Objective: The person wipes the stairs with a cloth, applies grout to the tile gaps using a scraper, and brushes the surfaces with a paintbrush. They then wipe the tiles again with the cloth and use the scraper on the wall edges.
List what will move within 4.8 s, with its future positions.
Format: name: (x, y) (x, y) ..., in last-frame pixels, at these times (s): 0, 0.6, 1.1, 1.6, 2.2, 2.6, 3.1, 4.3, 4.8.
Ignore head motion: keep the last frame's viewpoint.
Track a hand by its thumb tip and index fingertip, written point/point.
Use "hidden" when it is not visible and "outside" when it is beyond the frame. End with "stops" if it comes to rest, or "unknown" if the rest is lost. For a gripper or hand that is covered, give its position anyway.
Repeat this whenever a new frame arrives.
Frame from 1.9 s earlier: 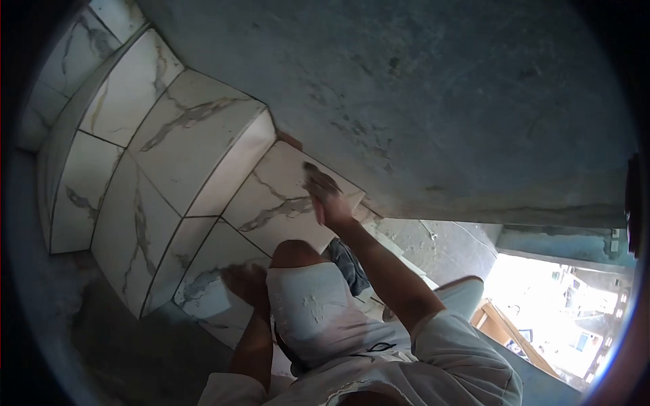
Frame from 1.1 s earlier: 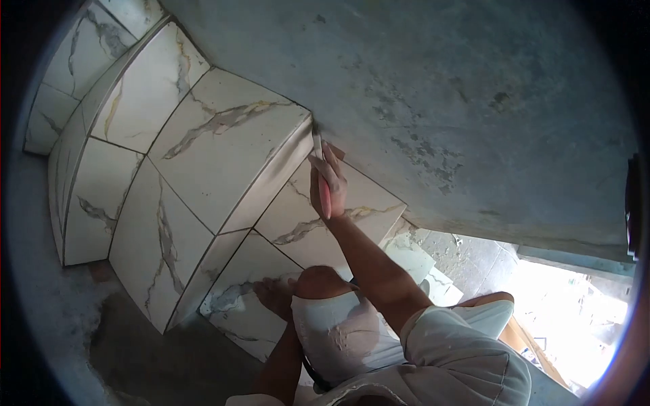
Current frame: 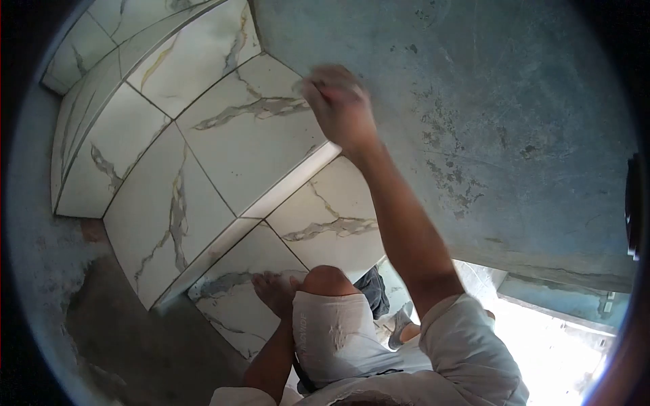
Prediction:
red-handled paintbrush: (323, 90) (327, 102) (286, 135) (240, 163) (358, 182) (374, 129) (277, 49) (357, 161) (353, 176)
right hand: (310, 87)/(311, 86) (319, 102)/(320, 98) (274, 141)/(279, 138) (230, 165)/(237, 161) (349, 185)/(350, 181) (352, 129)/(354, 131) (264, 45)/(269, 52) (358, 176)/(361, 175) (351, 179)/(354, 176)

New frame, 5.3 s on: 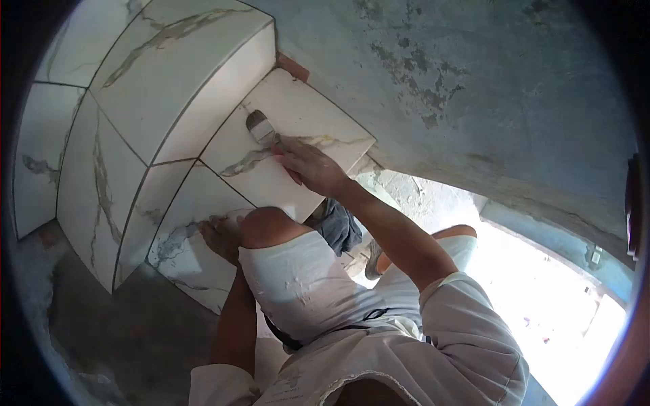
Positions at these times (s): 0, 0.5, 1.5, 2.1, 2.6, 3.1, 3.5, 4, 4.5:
dark gray cloth: (338, 227) (338, 227) (354, 221) (368, 232) (398, 228) (393, 225) (365, 204) (308, 148) (333, 147)
left hand: (235, 215)/(209, 215) (233, 217)/(209, 215) (239, 216)/(218, 214) (236, 214)/(217, 212) (394, 255)/(387, 245) (382, 213)/(379, 214) (386, 243)/(389, 231) (176, 132)/(151, 78) (176, 133)/(152, 78)
right hand: (293, 165)/(287, 156) (342, 198)/(351, 201) (385, 238)/(396, 221) (408, 248)/(407, 232) (419, 263)/(407, 236) (441, 227)/(455, 214) (402, 214)/(375, 200) (278, 98)/(280, 85) (271, 64)/(272, 62)

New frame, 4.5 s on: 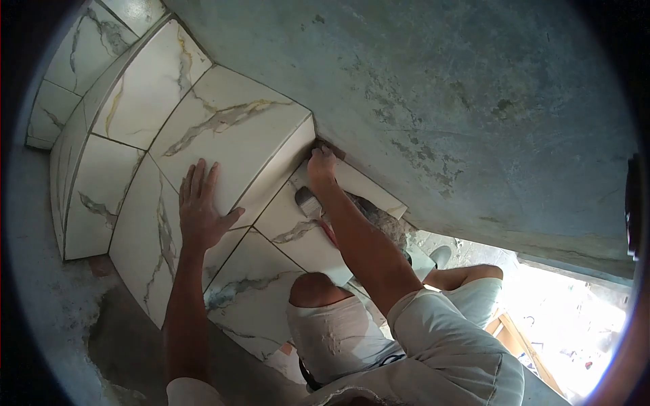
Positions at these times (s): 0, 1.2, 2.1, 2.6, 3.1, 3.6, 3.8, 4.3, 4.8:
right hand: (312, 145)/(312, 142) (314, 143)/(309, 138) (305, 145)/(309, 143) (311, 135)/(306, 136) (319, 163)/(321, 160) (313, 165)/(314, 160) (315, 155)/(320, 147) (314, 153)/(319, 146) (312, 159)/(314, 151)

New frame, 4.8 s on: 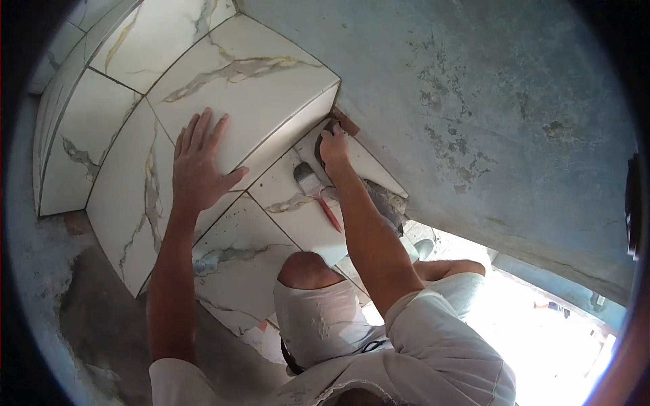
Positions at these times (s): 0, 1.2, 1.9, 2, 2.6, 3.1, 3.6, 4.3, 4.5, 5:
dark gray cloth: (376, 198) (386, 229) (345, 206) (352, 179) (375, 186) (373, 188) (357, 179) (315, 222) (311, 214) (311, 232)
left hand: (235, 165)/(225, 112) (235, 164)/(225, 113) (237, 165)/(222, 115) (236, 165)/(222, 115) (233, 166)/(221, 114) (234, 165)/(221, 114) (238, 163)/(218, 116) (236, 160)/(215, 117) (234, 164)/(211, 121) (227, 177)/(205, 132)
right hand: (323, 129)/(325, 122) (394, 187)/(396, 185) (273, 197)/(266, 189) (300, 173)/(296, 166) (323, 142)/(327, 128) (314, 157)/(313, 139) (302, 172)/(296, 149) (262, 243)/(248, 214) (268, 234)/(258, 203) (274, 248)/(266, 214)

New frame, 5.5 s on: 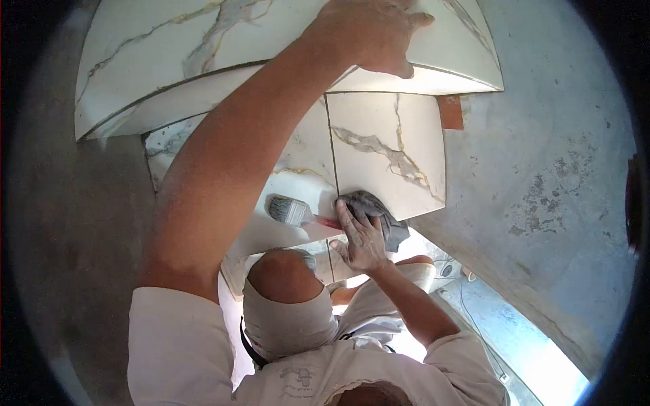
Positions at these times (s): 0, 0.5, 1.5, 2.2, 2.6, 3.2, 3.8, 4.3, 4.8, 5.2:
dark gray cloth: (377, 216) (367, 201) (413, 172) (367, 186) (389, 172) (381, 169) (363, 179) (290, 208) (270, 204) (246, 217)
left hand: (410, 67)/(428, 11) (403, 57)/(421, 9) (416, 68)/(432, 10) (413, 61)/(433, 5) (216, 172)/(204, 147) (215, 189)/(196, 177) (206, 200)/(186, 186) (194, 204)/(176, 192) stops
right hand: (328, 236)/(344, 191) (353, 219)/(350, 189) (374, 115)/(376, 95) (285, 137)/(278, 107) (322, 128)/(306, 100) (340, 102)/(317, 88) (297, 107)/(270, 94) (180, 160)/(161, 129) (193, 150)/(176, 118) (159, 157)/(146, 134)

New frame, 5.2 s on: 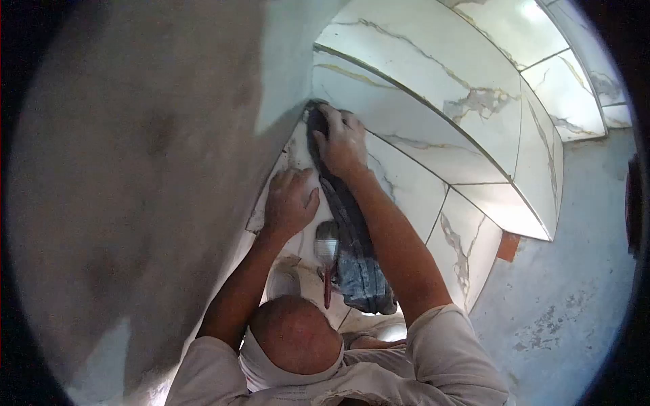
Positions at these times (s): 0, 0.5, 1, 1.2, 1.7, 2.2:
dark gray cloth: (352, 233) (332, 235) (335, 233) (331, 235) (330, 241) (333, 233)
right hand: (320, 131)/(327, 105) (314, 120)/(315, 103) (317, 132)/(321, 112) (311, 120)/(316, 104) stops

